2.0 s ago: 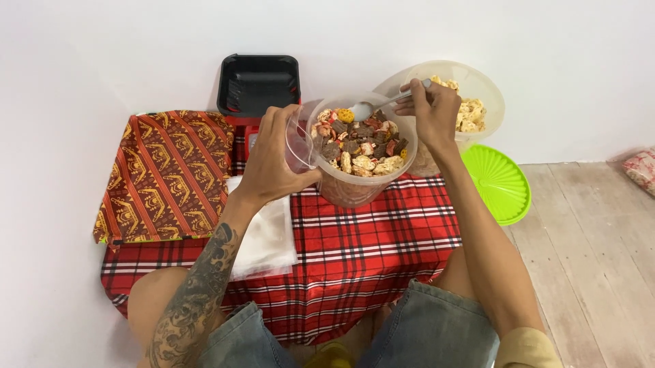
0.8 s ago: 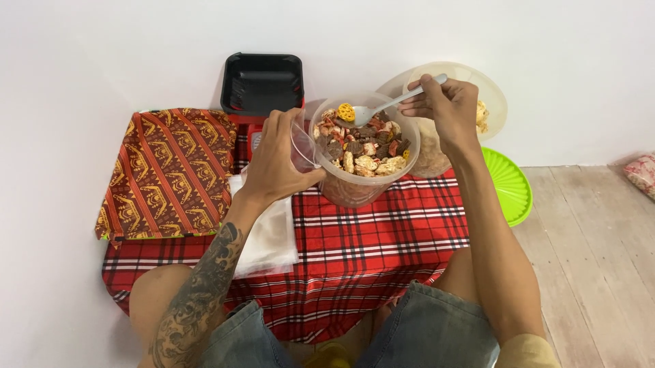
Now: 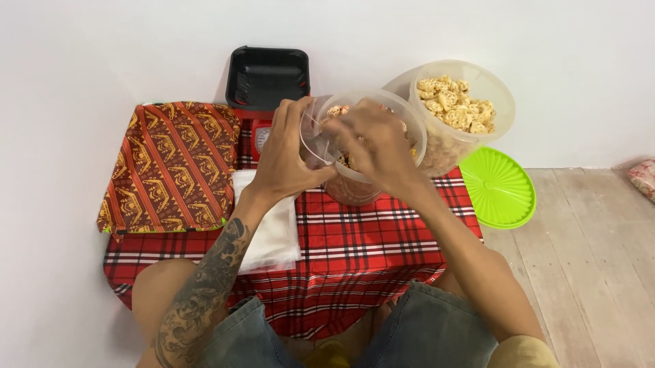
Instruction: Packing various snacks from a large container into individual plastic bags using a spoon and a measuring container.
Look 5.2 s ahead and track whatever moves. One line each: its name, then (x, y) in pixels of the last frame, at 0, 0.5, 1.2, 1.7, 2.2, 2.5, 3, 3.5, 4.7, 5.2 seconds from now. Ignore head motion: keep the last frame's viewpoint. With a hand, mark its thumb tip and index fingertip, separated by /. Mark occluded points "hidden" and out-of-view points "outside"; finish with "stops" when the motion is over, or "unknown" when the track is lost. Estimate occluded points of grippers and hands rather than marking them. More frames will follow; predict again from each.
metal spoon: (330, 129) (330, 127) (328, 130) (329, 127) (327, 133) (326, 132) (322, 132) (328, 135) (395, 123) (426, 126)
clear zip plastic bag: (313, 138) (313, 138) (314, 141) (311, 139) (309, 138) (308, 138) (311, 140) (315, 142) (290, 131) (289, 119)
left hand: (335, 167)/(316, 101) (336, 164)/(320, 98) (338, 169)/(325, 100) (332, 168)/(321, 101) (332, 166)/(320, 100) (330, 166)/(317, 101) (332, 169)/(323, 103) (335, 173)/(327, 104) (335, 129)/(274, 80) (333, 124)/(255, 68)
right hand: (330, 124)/(325, 133) (332, 121)/(325, 129) (327, 129)/(320, 130) (333, 129)/(326, 129) (329, 134)/(320, 139) (336, 126)/(328, 130) (330, 133)/(324, 137) (324, 134)/(320, 139) (420, 116)/(434, 108) (315, 145)/(311, 144)

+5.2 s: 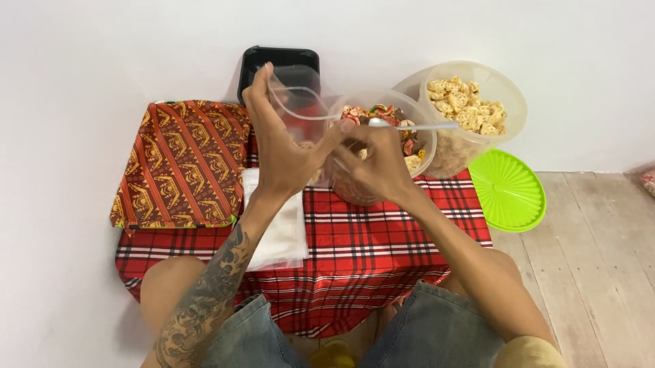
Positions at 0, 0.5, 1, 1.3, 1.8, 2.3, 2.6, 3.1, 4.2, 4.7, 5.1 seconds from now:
clear zip plastic bag: (302, 118) (323, 94) (320, 96) (323, 91) (338, 90) (337, 82) (340, 81) (342, 84) (308, 129) stops
orange wheel cracker: hidden (304, 116) (298, 119) (302, 118) (316, 106) (324, 102) (328, 102) (332, 112) (307, 155) (303, 163) (307, 163)
left hand: (346, 123)/(270, 67) (347, 173)/(288, 98) (334, 164)/(288, 113) (337, 167)/(283, 110) (292, 138)/(298, 140) (284, 140)/(286, 148) (288, 141)/(290, 147) (294, 157)/(296, 160) (313, 136)/(310, 126) (314, 144)/(306, 139) (311, 148)/(305, 142)
right hand: (327, 144)/(322, 143) (345, 117)/(344, 115) (345, 115)/(343, 118) (345, 114)/(344, 118) (357, 107)/(357, 109) (365, 102)/(366, 105) (365, 97)/(364, 100) (367, 101)/(365, 102) (318, 150)/(317, 129) (308, 165)/(308, 150) (315, 152)/(317, 147)

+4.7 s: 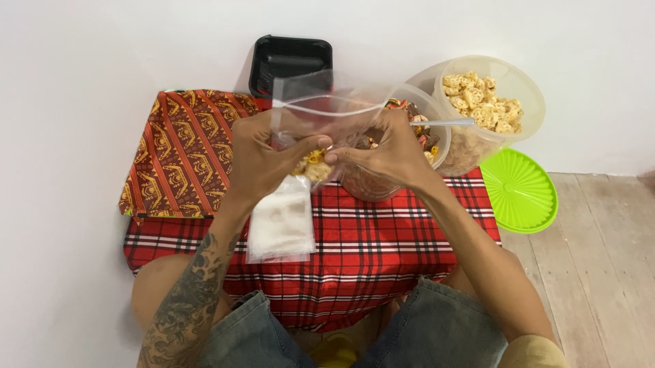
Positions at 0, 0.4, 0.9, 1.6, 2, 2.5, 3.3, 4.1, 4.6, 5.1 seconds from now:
left hand: (327, 138)/(319, 132) (325, 141)/(318, 135) (321, 149)/(317, 140) (318, 143)/(310, 142) (323, 154)/(315, 144) (315, 149)/(307, 137) (309, 148)/(302, 134) (315, 159)/(311, 147) (313, 154)/(308, 141) (309, 150)/(302, 140)
right hand: (320, 159)/(321, 143) (328, 145)/(330, 141) (319, 153)/(323, 150) (317, 155)/(319, 143) (316, 150)/(321, 141) (317, 147)/(323, 140) (315, 155)/(313, 142) (323, 155)/(329, 148) stops

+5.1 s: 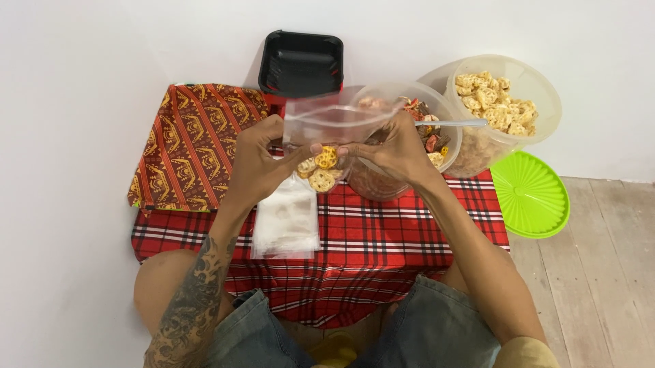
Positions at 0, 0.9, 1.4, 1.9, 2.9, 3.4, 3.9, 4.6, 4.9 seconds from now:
metal spoon: (438, 124) (438, 124) (438, 124) (438, 124) (438, 124) (438, 122) (435, 114) (437, 96) (428, 104)
clear zip plastic bag: (330, 133) (314, 138) (318, 135) (306, 124) (310, 124) (332, 135) stops
left hand: (318, 148)/(311, 138) (321, 147)/(321, 142) (304, 150)/(319, 146) (353, 139)/(265, 77) (334, 154)/(289, 70) (349, 170)/(327, 86) stops
right hand: (336, 151)/(338, 139) (327, 162)/(328, 147) (318, 177)/(320, 159) (317, 178)/(328, 180) (395, 113)/(396, 100) (453, 125)/(462, 115) (454, 111)/(463, 105) (450, 83)/(442, 88) (420, 99)/(414, 103)

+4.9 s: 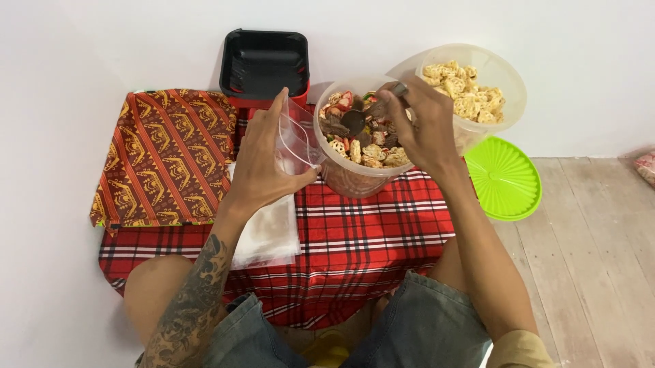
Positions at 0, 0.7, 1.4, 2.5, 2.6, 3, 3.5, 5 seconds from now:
metal spoon: (372, 107) (405, 104) (393, 111) (400, 105) (400, 103) (336, 125) (277, 142) (301, 149)
clear zip plastic bag: (299, 139) (299, 141) (303, 145) (307, 150) (308, 150) (310, 150) (304, 146) (304, 145)
pale round cracker: hidden (357, 152) (357, 152) (354, 128) (351, 126) (305, 151) (301, 166) hidden
left hand: (318, 170)/(287, 86) (319, 172)/(287, 93) (322, 176)/(289, 97) (327, 179)/(297, 101) (326, 183)/(299, 103) (323, 181)/(297, 102) (322, 174)/(293, 93) (329, 171)/(300, 91)
right hand: (385, 94)/(379, 97) (420, 74)/(418, 86) (412, 85)/(404, 93) (426, 81)/(418, 88) (427, 78)/(417, 85) (367, 99)/(358, 106) (335, 119)/(332, 126) (309, 144)/(307, 141)

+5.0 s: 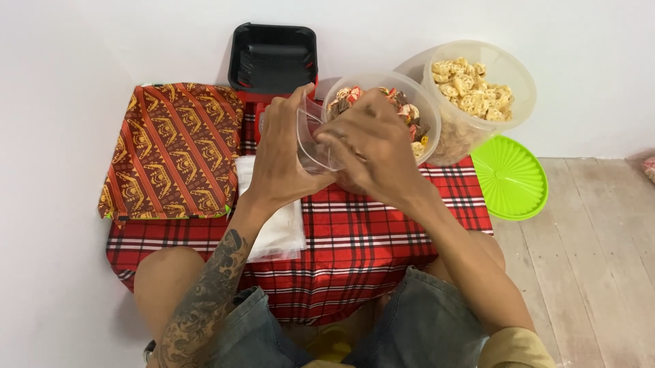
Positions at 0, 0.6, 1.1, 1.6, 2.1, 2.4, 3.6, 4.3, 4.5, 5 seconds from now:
metal spoon: (325, 137) (391, 86) (419, 80) (375, 106) (389, 114) (397, 116) (329, 125) (322, 132) (325, 132) (397, 78)
left hand: (338, 166)/(311, 85) (328, 163)/(298, 80) (325, 161)/(296, 104) (324, 164)/(296, 96) (325, 170)/(298, 99) (325, 173)/(302, 103) (335, 170)/(308, 103) (326, 175)/(308, 103) (325, 174)/(309, 101) (318, 171)/(302, 102)
right hand: (319, 138)/(317, 135) (429, 67)/(412, 69) (444, 56)/(433, 63) (383, 92)/(380, 101) (406, 89)/(399, 100) (408, 92)/(403, 102) (329, 111)/(329, 125) (316, 135)/(316, 133) (322, 132)/(330, 137) (431, 56)/(415, 63)

